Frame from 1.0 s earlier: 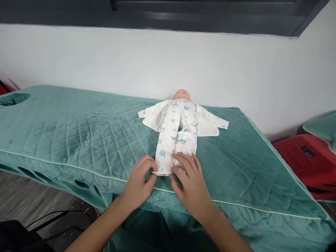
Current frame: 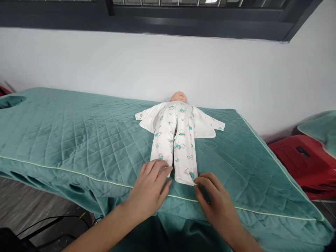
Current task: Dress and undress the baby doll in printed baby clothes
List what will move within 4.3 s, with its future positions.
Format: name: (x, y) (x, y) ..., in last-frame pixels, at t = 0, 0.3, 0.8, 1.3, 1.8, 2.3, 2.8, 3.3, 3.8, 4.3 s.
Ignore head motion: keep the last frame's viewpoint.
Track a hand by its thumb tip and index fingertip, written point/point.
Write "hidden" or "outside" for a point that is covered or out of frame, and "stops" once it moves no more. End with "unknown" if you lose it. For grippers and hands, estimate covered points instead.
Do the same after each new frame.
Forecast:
white printed baby shirt: (178, 112) (178, 112) (178, 112) (178, 112) (178, 112) (179, 116) (180, 117) (179, 124) stops
left hand: (168, 178)/(174, 169) (165, 171)/(166, 172) (164, 137)/(169, 133) (169, 134)/(171, 130) (162, 138)/(167, 139) (146, 118)/(146, 118) (168, 114)/(170, 116) (175, 97)/(177, 98) (178, 101)/(180, 102) (179, 100)/(180, 100)
right hand: (197, 185)/(194, 183) (202, 157)/(197, 151) (193, 137)/(190, 140) (194, 144)/(194, 147) (197, 143)/(194, 145) (211, 130)/(214, 133) (195, 115)/(194, 118) (180, 103)/(185, 105) (185, 101)/(184, 104) (183, 100)/(180, 100)

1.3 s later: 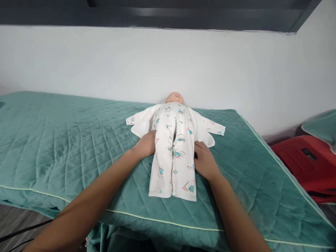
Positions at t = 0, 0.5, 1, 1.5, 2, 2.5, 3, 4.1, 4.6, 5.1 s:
white printed baby pants: (174, 148) (172, 151) (171, 155) stops
white printed baby shirt: (174, 114) (174, 114) (174, 120) (174, 124) (174, 130) (175, 132) stops
left hand: (162, 141)/(164, 136) (154, 147)/(160, 147) (136, 124)/(136, 123) (158, 120)/(162, 122) (168, 100)/(171, 100) (172, 103)/(174, 104) (172, 102)/(174, 102) (173, 106)/(176, 103) (172, 107)/(174, 101) (172, 107)/(174, 101)
right hand: (190, 152)/(190, 156) (194, 152)/(191, 154) (209, 136)/(213, 139) (189, 121)/(189, 125) (174, 106)/(179, 108) (179, 103)/(178, 107) (177, 102)/(174, 102) (174, 109)/(173, 105) stops

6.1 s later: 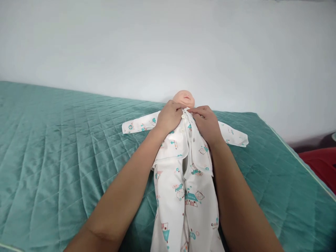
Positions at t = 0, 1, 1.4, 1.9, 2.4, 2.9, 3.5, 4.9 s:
left hand: (179, 109)/(187, 107) (180, 109)/(186, 109) (177, 111)/(181, 113) (185, 119)/(187, 118) (184, 116)/(185, 118) (189, 117)/(190, 120) (191, 119)/(190, 125) (188, 121)/(188, 122)
right hand: (194, 114)/(186, 112) (187, 116)/(185, 111) (196, 121)/(194, 116) (189, 124)/(194, 124) (194, 120)/(193, 123) (191, 121)/(191, 119) (188, 125)/(191, 121) (191, 122)/(191, 123)

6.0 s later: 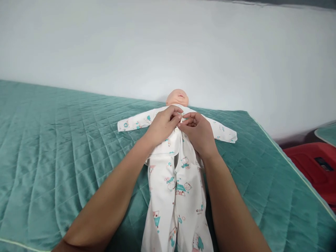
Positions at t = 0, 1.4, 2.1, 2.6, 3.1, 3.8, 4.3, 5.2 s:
left hand: (180, 116)/(183, 114) (175, 121)/(181, 116) (175, 120)/(181, 117) (180, 121)/(181, 119) (178, 121)/(181, 120) (177, 134)/(176, 136) (183, 132)/(179, 134) (181, 132)/(178, 133)
right hand: (179, 124)/(183, 118) (181, 124)/(182, 116) (181, 123)/(181, 116) (187, 122)/(186, 118) (186, 120)/(186, 120) (182, 140)/(186, 144) (185, 130)/(188, 136) (181, 125)/(183, 132)

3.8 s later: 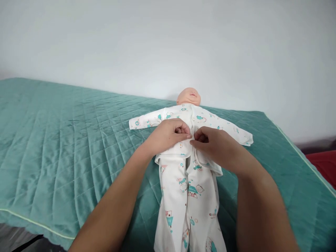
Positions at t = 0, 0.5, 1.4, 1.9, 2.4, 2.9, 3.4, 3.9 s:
left hand: (191, 135)/(189, 137) (198, 134)/(193, 135) (196, 134)/(192, 134) (190, 136)/(193, 136) (187, 137)/(192, 136) stops
right hand: (194, 141)/(199, 145) (199, 131)/(202, 137) (196, 126)/(197, 134) (196, 125)/(196, 131) (195, 126)/(196, 132) (196, 125)/(197, 131) (195, 126)/(196, 131) (205, 121)/(206, 126)

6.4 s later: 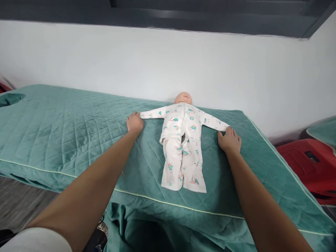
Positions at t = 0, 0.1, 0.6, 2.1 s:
left hand: (139, 119)/(141, 116) (139, 119)/(141, 116) (139, 119)/(139, 113) (176, 191)/(179, 182)
right hand: (221, 131)/(229, 127) (221, 131)/(230, 127) (220, 136)/(231, 130) (197, 195)/(198, 175)

